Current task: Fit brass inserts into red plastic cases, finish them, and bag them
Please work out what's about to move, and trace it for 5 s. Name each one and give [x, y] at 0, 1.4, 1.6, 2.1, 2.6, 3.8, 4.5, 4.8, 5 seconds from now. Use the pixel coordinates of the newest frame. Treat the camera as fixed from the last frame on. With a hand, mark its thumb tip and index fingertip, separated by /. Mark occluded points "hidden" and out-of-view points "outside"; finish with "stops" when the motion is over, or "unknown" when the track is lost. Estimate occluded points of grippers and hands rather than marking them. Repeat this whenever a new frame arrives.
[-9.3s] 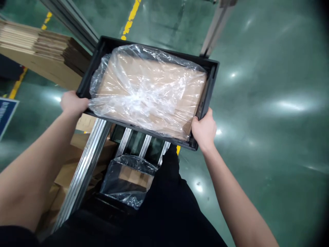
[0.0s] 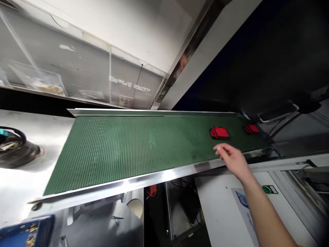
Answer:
right hand: [217, 151]/[214, 153] outside outside outside outside outside outside outside outside

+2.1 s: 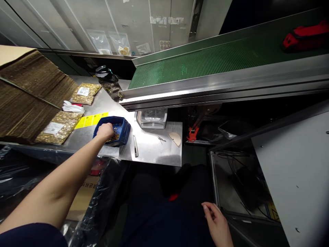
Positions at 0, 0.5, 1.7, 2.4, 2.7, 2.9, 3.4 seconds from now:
small brass inserts: hidden hidden [172, 223] [183, 223] [181, 232] [183, 237] hidden
left hand: [117, 128]/[113, 127] [119, 124]/[116, 123] [174, 220]/[169, 206] [181, 215]/[179, 218] [184, 219]/[183, 231] [186, 231]/[181, 229] outside
right hand: [204, 206]/[202, 205] [203, 211]/[200, 210] [173, 226]/[171, 225] [184, 227]/[186, 227] [179, 233]/[182, 237] [181, 238]/[184, 241] outside

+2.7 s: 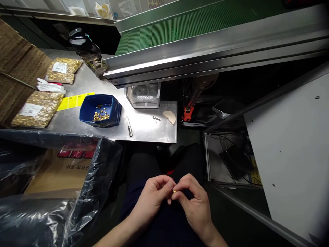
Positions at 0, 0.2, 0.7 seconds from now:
left hand: [177, 180]/[176, 191] [179, 189]/[174, 190] [182, 226]/[173, 214]
right hand: [173, 192]/[175, 195] [175, 196]/[177, 198] [176, 225]/[177, 224]

